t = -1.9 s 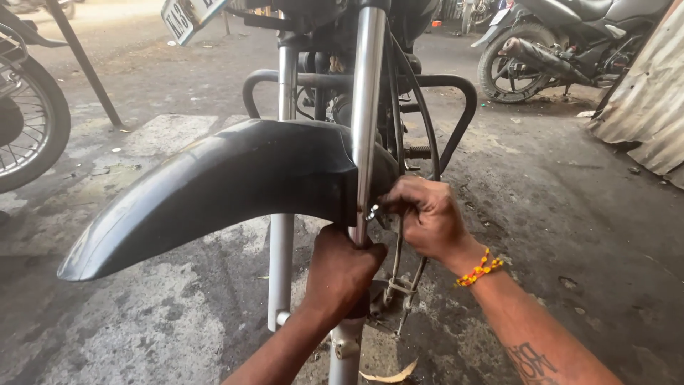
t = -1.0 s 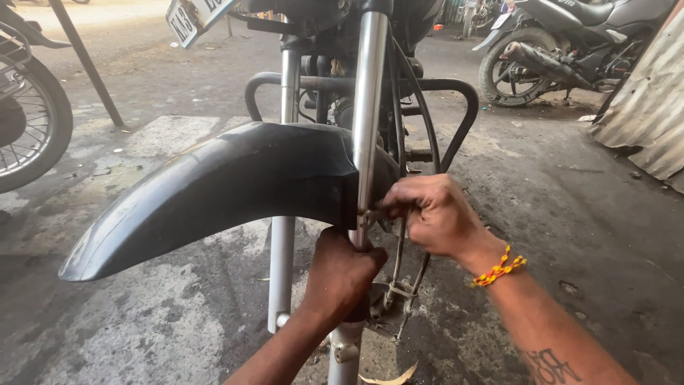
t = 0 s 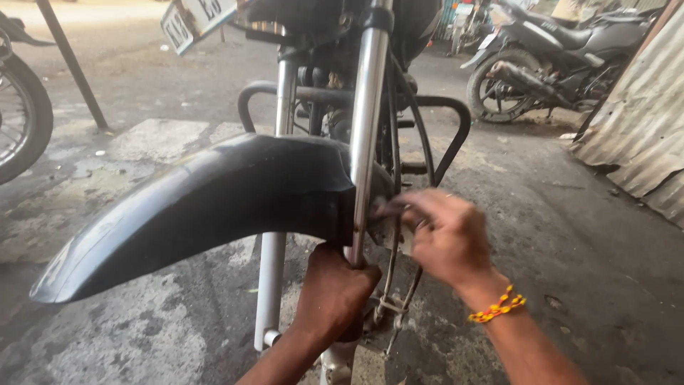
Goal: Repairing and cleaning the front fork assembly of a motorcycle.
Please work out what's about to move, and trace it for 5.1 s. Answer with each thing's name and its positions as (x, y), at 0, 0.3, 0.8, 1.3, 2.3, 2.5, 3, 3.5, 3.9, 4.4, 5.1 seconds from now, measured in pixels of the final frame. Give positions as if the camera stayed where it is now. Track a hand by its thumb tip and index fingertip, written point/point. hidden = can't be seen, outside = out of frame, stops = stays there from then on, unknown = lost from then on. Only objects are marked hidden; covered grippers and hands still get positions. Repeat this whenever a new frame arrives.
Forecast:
small metal spanner: (381, 210) (378, 215) (355, 223) (350, 221) (356, 214) (353, 230) (352, 232) (356, 215) (356, 229) (357, 228) (353, 236)
left hand: (371, 271)/(362, 287) (371, 272)/(367, 284) (363, 272)/(359, 273) (363, 272)/(358, 256) (353, 244)/(361, 282) (338, 239)/(362, 289) (326, 236)/(352, 282) (324, 238)/(355, 286) (328, 236)/(360, 283) (329, 239)/(360, 287) (333, 231)/(358, 276)
right hand: (416, 216)/(394, 217) (385, 219)/(380, 217) (363, 224)/(363, 221) (355, 223)/(356, 218) (364, 227)/(364, 225) (365, 233)/(360, 227) (372, 234)/(361, 225) (376, 218)/(359, 222) (377, 218)/(363, 218) (382, 221)/(362, 214) (386, 223)/(363, 218)

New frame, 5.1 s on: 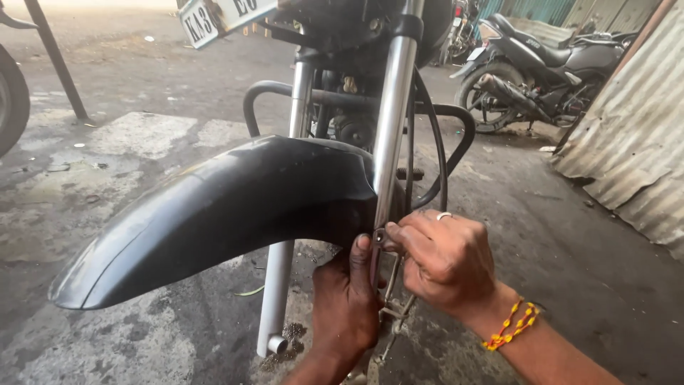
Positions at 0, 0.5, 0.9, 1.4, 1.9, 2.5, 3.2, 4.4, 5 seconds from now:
small metal spanner: (383, 238) (380, 244) (398, 218) (386, 229) (386, 230) (393, 223) (385, 233) (384, 225) (385, 234)

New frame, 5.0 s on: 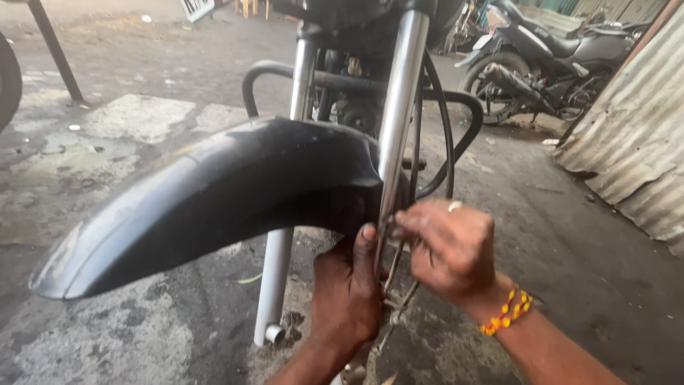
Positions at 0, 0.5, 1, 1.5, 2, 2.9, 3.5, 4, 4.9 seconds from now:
small metal spanner: (391, 225) (388, 228) (392, 226) (392, 222) (398, 223) (405, 229) (395, 233) (400, 235) (399, 239)
left hand: (368, 224)/(384, 271) (365, 228)/(382, 278) (368, 225)/(381, 276) (364, 229)/(382, 276) (366, 234)/(380, 284) (359, 230)/(380, 277) (361, 231)/(376, 265) (359, 234)/(371, 255) (358, 227)/(372, 259)
right hand: (415, 216)/(403, 216) (404, 218)/(399, 218) (414, 217)/(404, 213) (410, 223)/(407, 222) (412, 227)/(410, 219) (411, 232)/(412, 232) (402, 240)/(398, 233) (411, 229)/(411, 229) (408, 234)/(407, 238)

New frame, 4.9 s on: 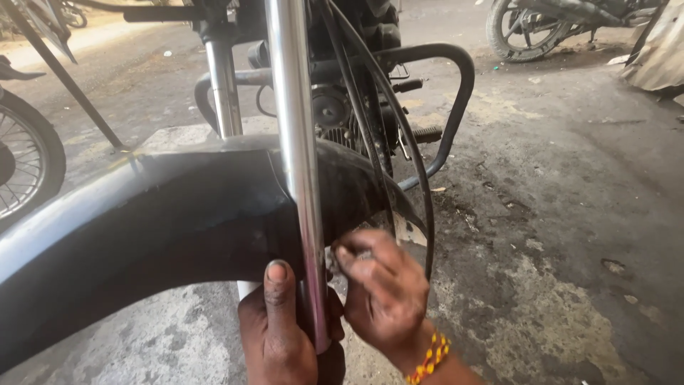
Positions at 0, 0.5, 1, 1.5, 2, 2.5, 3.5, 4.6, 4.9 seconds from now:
small metal spanner: (332, 260) (332, 252) (328, 247) (321, 255) (323, 257) (324, 255) (311, 255) (326, 239) (328, 239)
left hand: (271, 258)/(319, 282) (269, 262)/(322, 279) (268, 264)/(321, 278) (271, 261)/(321, 290) (273, 264)/(324, 294) (271, 254)/(321, 279) (275, 260)/(330, 292) (266, 257)/(315, 271) (268, 260)/(318, 280)
right hand: (345, 250)/(343, 257) (347, 250)/(341, 254) (355, 250)/(339, 246) (349, 265)/(333, 254) (342, 259)/(332, 259) (341, 259)/(334, 258) (338, 263)/(322, 248) (344, 243)/(335, 240) (337, 237)/(340, 246)

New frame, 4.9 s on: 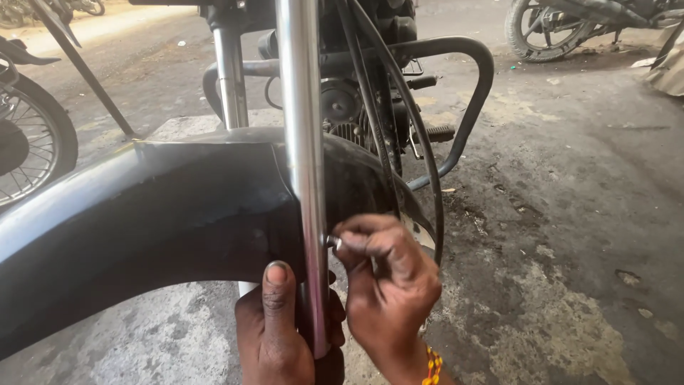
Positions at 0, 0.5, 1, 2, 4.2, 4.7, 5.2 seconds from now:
small metal spanner: (335, 243) (335, 244) (335, 254) (337, 251) (306, 248) hidden hidden
left hand: (270, 264)/(322, 285) (270, 263)/(322, 294) (269, 264)/(313, 283) (268, 262)/(319, 289) (262, 267)/(306, 310) unknown
right hand: (344, 241)/(347, 252) (345, 246)/(345, 252) (348, 252)/(343, 255) (352, 258)/(348, 258) (342, 263)/(347, 254) (327, 190)/(338, 183) (313, 215)/(318, 201)

